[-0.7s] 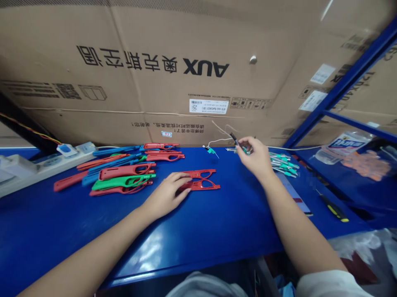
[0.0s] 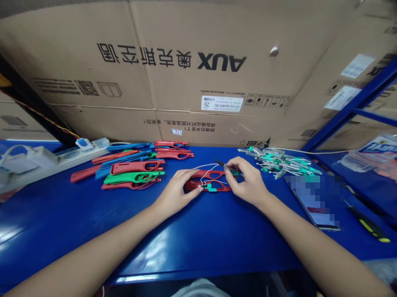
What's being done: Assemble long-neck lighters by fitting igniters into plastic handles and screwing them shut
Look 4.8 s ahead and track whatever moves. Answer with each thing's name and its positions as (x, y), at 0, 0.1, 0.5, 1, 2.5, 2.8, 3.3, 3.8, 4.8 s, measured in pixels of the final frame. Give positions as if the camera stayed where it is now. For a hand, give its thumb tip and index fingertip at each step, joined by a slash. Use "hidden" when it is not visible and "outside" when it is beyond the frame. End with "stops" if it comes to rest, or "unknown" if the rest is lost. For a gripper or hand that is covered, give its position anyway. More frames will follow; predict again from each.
wired igniter with metal neck and green collar: (232, 170) (232, 171) (230, 176) (254, 153) (219, 181) (221, 185) (225, 188) (224, 188) (212, 186)
small green plastic piece: (211, 188) (216, 184) (214, 181) (246, 157) hidden hidden hidden hidden hidden
left hand: (202, 187)/(203, 172) (202, 186)/(205, 182) (204, 184)/(204, 186) (219, 170)/(219, 173) (200, 178)/(210, 203) (196, 175)/(208, 196) (206, 186)/(210, 204) (208, 200)/(220, 192) (203, 191)/(207, 190)
right hand: (228, 171)/(227, 169) (228, 171)/(226, 170) (222, 177)/(224, 173) (243, 160)/(245, 153) (221, 186)/(214, 182) (213, 199)/(219, 185) (211, 204)/(229, 191) (210, 202)/(227, 190) (216, 190)/(211, 185)

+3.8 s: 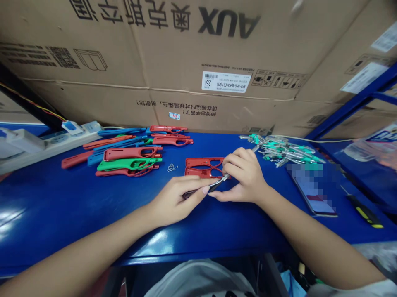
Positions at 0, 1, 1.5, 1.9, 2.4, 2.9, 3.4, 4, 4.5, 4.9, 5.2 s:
wired igniter with metal neck and green collar: (225, 177) (212, 175) (210, 177) (211, 176) (210, 179) (209, 182) (206, 184) (204, 184) (207, 181) (208, 183) (207, 184)
left hand: (207, 190)/(220, 181) (202, 180)/(206, 179) (203, 179)/(205, 183) (203, 183)/(207, 173) (203, 185)/(207, 179) (207, 186)/(206, 186) (204, 186)/(206, 185) (200, 187)/(206, 183) (202, 186)/(208, 182) (203, 187)/(208, 186) (203, 189)/(208, 186)
right hand: (210, 191)/(228, 179) (216, 179)/(211, 174) (212, 181)/(209, 176) (215, 180)/(211, 174) (216, 183)/(210, 179) (215, 184)/(212, 182) (212, 184)/(208, 185) (208, 185)/(208, 189) (213, 183)/(212, 185) stops

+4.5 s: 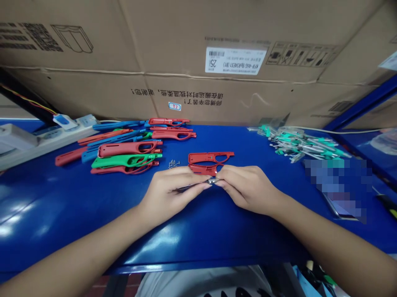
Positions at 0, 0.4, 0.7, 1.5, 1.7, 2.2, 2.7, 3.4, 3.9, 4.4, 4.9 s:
wired igniter with metal neck and green collar: (212, 181) (213, 183) (212, 184) (245, 169) (249, 168) (246, 167) (249, 172) (246, 174) stops
left hand: (206, 187)/(213, 182) (208, 188)/(214, 187) (208, 190)/(214, 187) (210, 166)/(214, 163) (213, 169)/(215, 163) (211, 169)/(217, 165) (212, 171)/(218, 168) (212, 171)/(218, 169) stops
right hand: (219, 183)/(218, 184) (218, 184)/(220, 185) (218, 186)/(220, 186) (233, 172)/(247, 175) (238, 171)/(248, 173) (242, 169)/(240, 170) (246, 173)/(242, 173) (245, 173)/(245, 177) stops

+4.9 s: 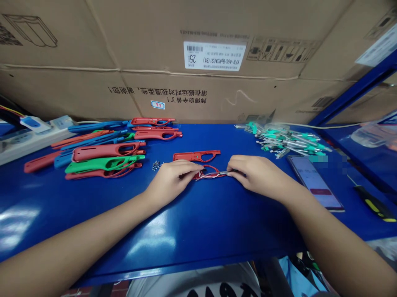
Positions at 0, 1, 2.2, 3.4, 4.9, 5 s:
left hand: (198, 171)/(205, 169) (216, 175)/(221, 169) (222, 178)/(226, 177) (220, 180)/(226, 174) (194, 181)/(203, 173) (194, 181)/(203, 173)
right hand: (231, 172)/(231, 175) (229, 173)/(228, 174) (229, 173)/(231, 177) (228, 175)/(228, 177) (218, 181)/(218, 178) (218, 181)/(218, 178)

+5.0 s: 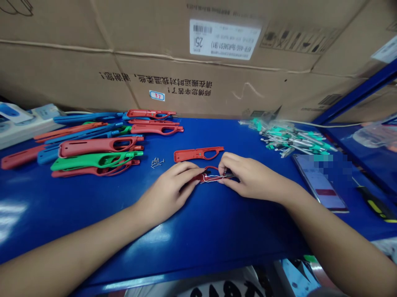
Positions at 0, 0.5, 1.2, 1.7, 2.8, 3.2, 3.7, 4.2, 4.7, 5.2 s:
left hand: (198, 181)/(208, 173) (199, 181)/(208, 175) (199, 181)/(209, 175) (199, 181)/(208, 175) (197, 178)/(202, 172) (196, 176)/(200, 175) (196, 186)/(198, 181) (194, 190)/(202, 177) (196, 186)/(204, 174) (197, 189)/(204, 180)
right hand: (223, 181)/(223, 177) (226, 179)/(222, 178) (225, 181)/(224, 178) (223, 182)/(220, 175) (216, 180)/(222, 179) (219, 177)/(217, 177) (220, 179)/(218, 180) (216, 176)/(219, 180) (213, 174)/(215, 178) (221, 180)/(218, 182)

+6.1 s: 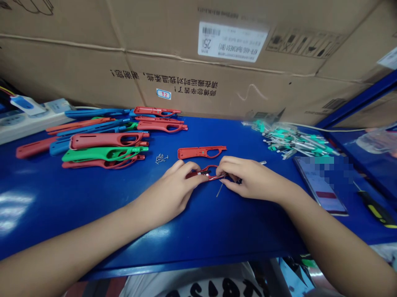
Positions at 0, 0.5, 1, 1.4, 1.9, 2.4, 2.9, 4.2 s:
wired igniter with metal neck and green collar: (228, 175) (229, 174) (240, 169) stops
small green plastic piece: hidden hidden hidden hidden hidden hidden (284, 127) (234, 145)
left hand: (196, 183)/(213, 179) (192, 185)/(211, 179) (194, 184)/(209, 175) stops
right hand: (224, 180)/(218, 179) (224, 180)/(221, 179) (257, 140)/(256, 139) (284, 133)/(281, 136) (274, 136)/(274, 129) (274, 135)/(273, 130) (282, 130)/(279, 126) (236, 153)/(233, 150)

